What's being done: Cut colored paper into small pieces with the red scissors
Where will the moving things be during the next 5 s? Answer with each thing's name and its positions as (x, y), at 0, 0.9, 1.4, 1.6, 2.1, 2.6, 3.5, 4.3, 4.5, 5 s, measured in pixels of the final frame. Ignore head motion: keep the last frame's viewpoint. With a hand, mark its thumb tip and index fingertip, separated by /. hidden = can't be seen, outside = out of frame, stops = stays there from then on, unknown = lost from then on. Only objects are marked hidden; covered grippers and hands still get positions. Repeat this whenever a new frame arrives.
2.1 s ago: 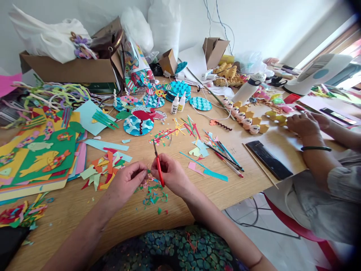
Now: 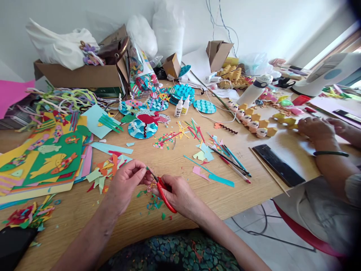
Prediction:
red scissors: (162, 191) (163, 190) (176, 171) (191, 151) (192, 151) (187, 154) (181, 158) (167, 184) (168, 182) (169, 178)
small green paper piece: (147, 168) (144, 168) (146, 160) (160, 150) hidden hidden hidden hidden hidden hidden
small green paper piece: hidden hidden hidden hidden hidden hidden (140, 174) (147, 165) (152, 164) (155, 160)
left hand: (150, 169)/(148, 171) (145, 168)/(144, 171) (147, 160)/(146, 163) (161, 152)/(159, 154) (169, 143)/(169, 145) (148, 152)/(150, 155) (139, 175)/(139, 178) (149, 167)/(147, 167) (153, 165)/(151, 166) (156, 161)/(154, 162)
right hand: (150, 190)/(163, 194) (154, 189)/(163, 196) (166, 169)/(174, 176) (184, 143)/(184, 153) (186, 144)/(187, 153) (181, 148)/(183, 156) (173, 154)/(178, 160) (158, 183)/(169, 187) (158, 181)/(169, 184) (163, 175)/(171, 179)

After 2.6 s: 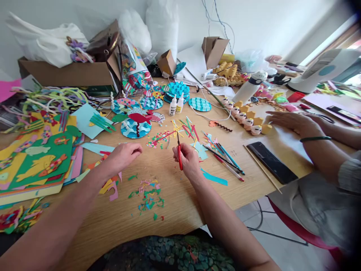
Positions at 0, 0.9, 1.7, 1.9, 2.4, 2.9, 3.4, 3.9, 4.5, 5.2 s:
red scissors: (179, 153) (173, 158) (158, 185) (159, 182) (160, 178) (161, 174) (163, 171) (166, 171) (164, 158) (163, 170)
small green paper piece: hidden (132, 175) (136, 165) (142, 164) (146, 160) (148, 158) (150, 155) (149, 155) (154, 160) (147, 158)
left hand: (140, 152)/(142, 155) (130, 175)/(131, 178) (138, 168)/(136, 168) (143, 166)/(141, 166) (146, 162)/(145, 162) (148, 159)/(147, 159) (150, 157)/(148, 158) (150, 156)/(148, 156) (156, 161)/(155, 161) (150, 162)/(149, 164)
right hand: (172, 148)/(176, 155) (165, 153)/(171, 159) (147, 184)/(160, 187) (148, 182)/(160, 185) (154, 175)/(162, 179) (156, 172)/(164, 176) (158, 169)/(165, 175) (158, 168)/(166, 175) (156, 160)/(160, 160) (154, 166)/(161, 173)

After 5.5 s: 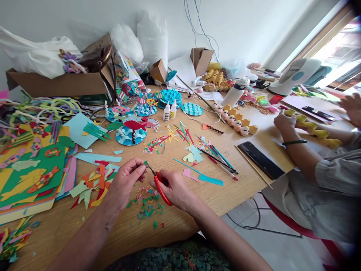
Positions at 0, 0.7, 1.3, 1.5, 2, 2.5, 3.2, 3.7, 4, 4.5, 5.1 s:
red scissors: (159, 185) (159, 183) (160, 181) (161, 179) (160, 169) (157, 170) (158, 169) (162, 184) (160, 183) stops
small green paper piece: (146, 163) (148, 163) (150, 161) (149, 163) (150, 173) (148, 176) (147, 171) (147, 164) stops
left hand: (148, 166)/(147, 168) (150, 166)/(148, 167) (153, 163)/(150, 167) (151, 164)/(149, 167) (151, 175)/(150, 180) (150, 179)/(150, 180) (149, 174)/(148, 177) (147, 165)/(145, 166) (149, 166)/(146, 167) stops
right hand: (150, 182)/(160, 189) (151, 180)/(160, 186) (154, 177)/(160, 184) (155, 176)/(161, 184) (153, 173)/(157, 172) (151, 175)/(153, 173) (147, 171)/(153, 172) (153, 183)/(164, 189) (150, 181)/(161, 187) (150, 181)/(160, 187) (154, 179)/(161, 186)

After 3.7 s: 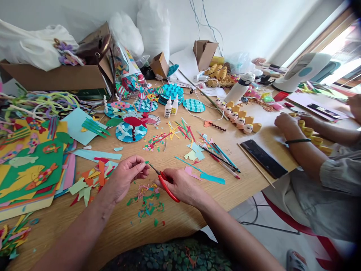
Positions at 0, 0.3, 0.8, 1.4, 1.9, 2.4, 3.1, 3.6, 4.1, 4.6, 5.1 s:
red scissors: (164, 183) (161, 181) (161, 181) (161, 180) (162, 181) (165, 158) (169, 155) stops
small green paper piece: (147, 162) (148, 162) (148, 162) (148, 162) (143, 168) hidden hidden hidden hidden hidden hidden
left hand: (148, 163)/(146, 165) (150, 164)/(147, 165) (149, 164)/(147, 165) (151, 163)/(149, 165) (145, 168)/(143, 170) (139, 187)/(143, 189) (143, 165)/(144, 169) (146, 163)/(148, 167) (146, 163)/(147, 167) (149, 164)/(150, 167) (148, 164)/(151, 167)
right hand: (154, 181)/(166, 188) (151, 179)/(162, 186) (150, 179)/(161, 185) (154, 178)/(161, 184) (154, 177)/(161, 184) (157, 153)/(167, 161) (163, 150)/(170, 158) stops

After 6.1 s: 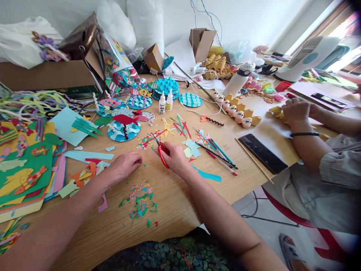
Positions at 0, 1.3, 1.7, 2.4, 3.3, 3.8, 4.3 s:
left hand: (138, 162)/(140, 165) (142, 142)/(144, 144) (138, 164)/(139, 167) (138, 162)/(140, 166) (138, 163)/(138, 166) (138, 163)/(139, 167) (137, 161)/(138, 164)

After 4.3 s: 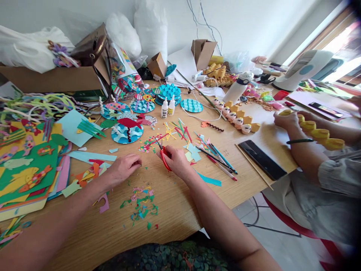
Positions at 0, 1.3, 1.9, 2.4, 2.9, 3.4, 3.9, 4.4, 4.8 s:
left hand: (139, 163)/(140, 167) (145, 166)/(147, 170) (144, 159)/(144, 163) (148, 140)/(147, 144) (147, 142)/(146, 141) (143, 182)/(147, 188) (76, 187)/(83, 182) (92, 202)/(95, 199) (99, 195)/(97, 199)

